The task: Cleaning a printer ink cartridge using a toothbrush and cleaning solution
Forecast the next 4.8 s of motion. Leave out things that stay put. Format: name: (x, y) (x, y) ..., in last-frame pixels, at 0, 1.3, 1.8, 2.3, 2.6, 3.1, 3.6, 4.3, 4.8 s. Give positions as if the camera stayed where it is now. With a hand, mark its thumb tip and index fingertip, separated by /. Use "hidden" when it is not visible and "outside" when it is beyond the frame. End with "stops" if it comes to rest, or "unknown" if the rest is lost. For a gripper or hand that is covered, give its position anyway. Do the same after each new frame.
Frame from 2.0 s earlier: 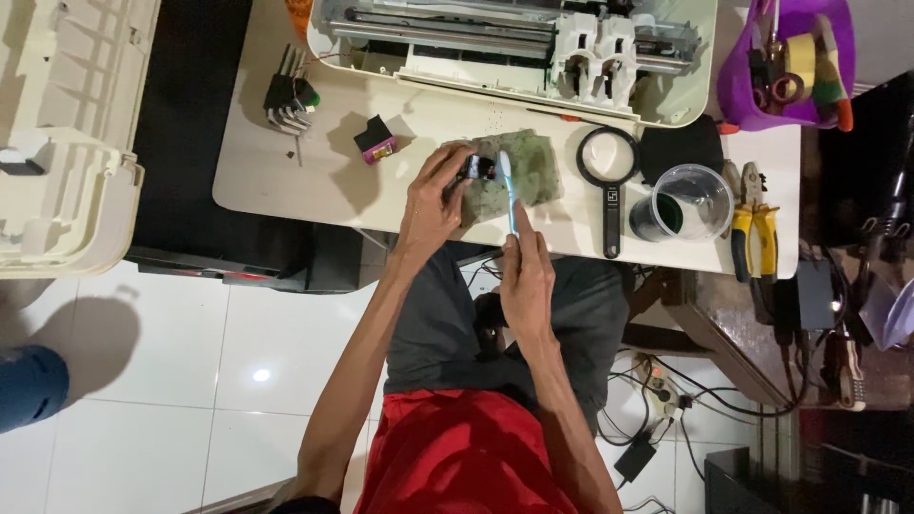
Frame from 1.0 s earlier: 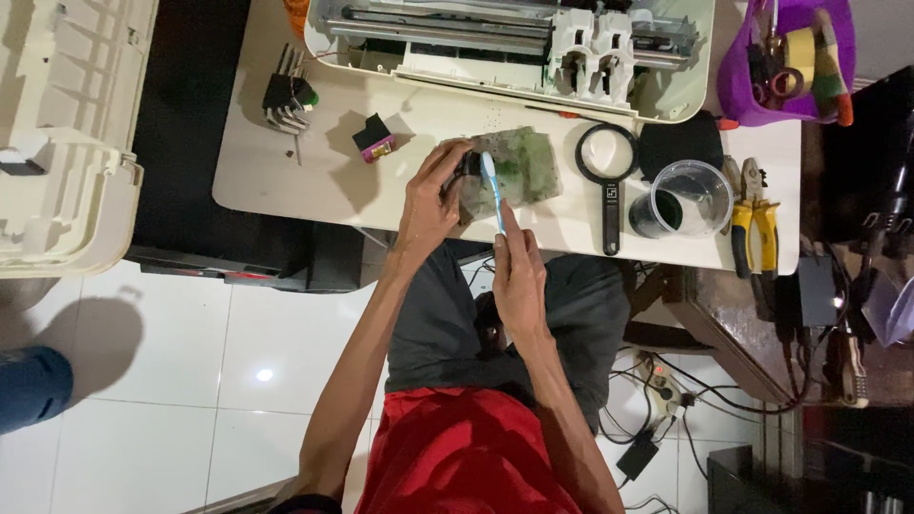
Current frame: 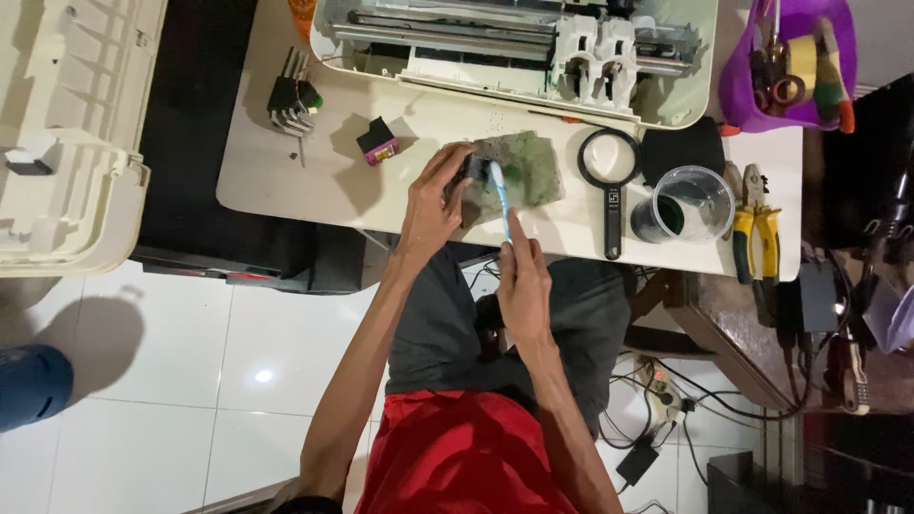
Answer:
blue and white toothbrush: (504, 208) (507, 207) (512, 206) (513, 205) (509, 206) (512, 210) (513, 206) (510, 207) (539, 224)
right hand: (506, 253)/(510, 218) (503, 246)/(511, 212) (513, 242)/(517, 207) (511, 247)/(517, 213) (509, 245)/(517, 212) (515, 249)/(517, 216) (514, 248)/(519, 213) (511, 246)/(516, 212) (540, 262)/(547, 234)

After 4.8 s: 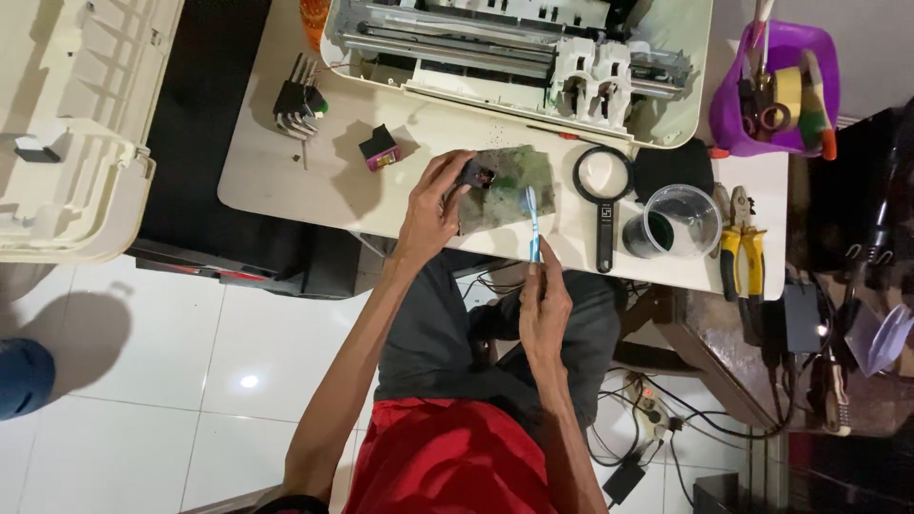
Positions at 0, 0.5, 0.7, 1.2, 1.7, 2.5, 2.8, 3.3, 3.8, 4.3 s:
blue and white toothbrush: (536, 234) (516, 228) (503, 215) (508, 216) (510, 212) (510, 207) (511, 213) (512, 211) (508, 212) (499, 213)
right hand: (536, 271)/(543, 245) (511, 260)/(520, 227) (501, 254)/(511, 221) (506, 253)/(514, 221) (505, 254)/(512, 223) (505, 251)/(517, 217) (507, 255)/(518, 218) (509, 254)/(523, 217) (504, 255)/(516, 220) (494, 257)/(504, 225)

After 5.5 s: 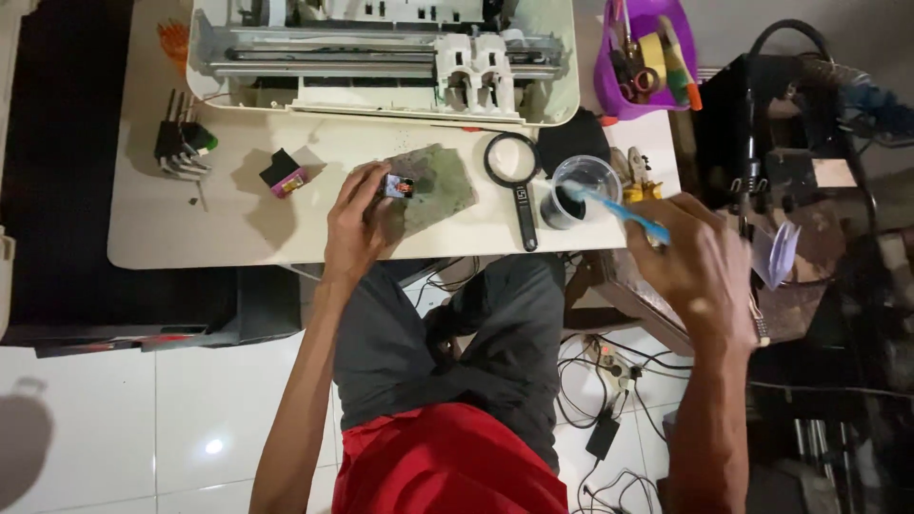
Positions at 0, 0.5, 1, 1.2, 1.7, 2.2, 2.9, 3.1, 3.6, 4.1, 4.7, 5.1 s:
blue and white toothbrush: (626, 216) (597, 202) (607, 204) (614, 211) (622, 206) (623, 213) (518, 216) (452, 222) (428, 215) stops
right hand: (630, 225)/(633, 212) (602, 207)/(604, 198) (617, 213)/(615, 201) (621, 217)/(626, 186) (633, 219)/(638, 201) (633, 224)/(661, 176) (530, 256)/(527, 233) (464, 262)/(469, 227) (436, 260)/(440, 226) (442, 262)/(445, 229) (435, 265)/(441, 231) (433, 265)/(438, 230)

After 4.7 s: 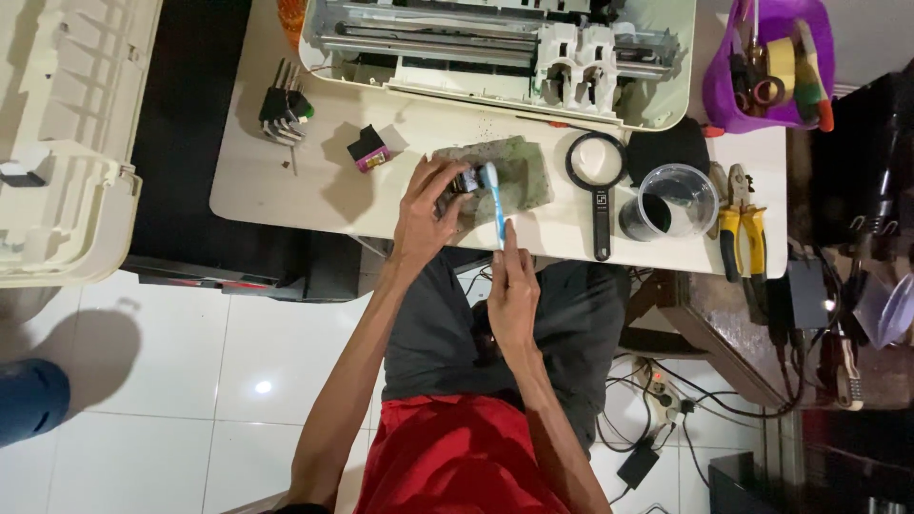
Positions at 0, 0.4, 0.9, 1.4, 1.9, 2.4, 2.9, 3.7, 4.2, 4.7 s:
blue and white toothbrush: (498, 211) (497, 211) (502, 210) (505, 209) (519, 210) (517, 217) (507, 209) stops
right hand: (499, 260)/(511, 226) (497, 259)/(508, 225) (501, 258)/(511, 228) (505, 257)/(516, 225) (517, 257)/(528, 225) (519, 255)/(521, 226) (506, 257)/(515, 227) stops

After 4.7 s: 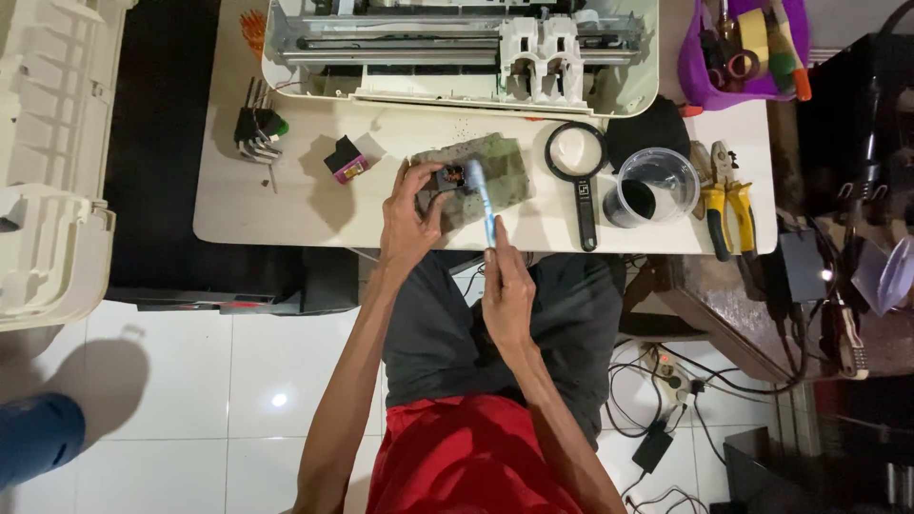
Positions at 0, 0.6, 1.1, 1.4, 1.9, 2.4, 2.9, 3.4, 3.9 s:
blue and white toothbrush: (487, 208) (489, 210) (492, 209) (490, 208) (489, 208) (485, 208) (491, 209) (519, 218) (507, 219)
right hand: (489, 256)/(499, 223) (492, 256)/(501, 224) (493, 253)/(503, 220) (493, 255)/(501, 223) (492, 256)/(500, 224) (488, 254)/(497, 222) (494, 253)/(501, 223) (520, 259)/(519, 235) (514, 256)/(515, 232)

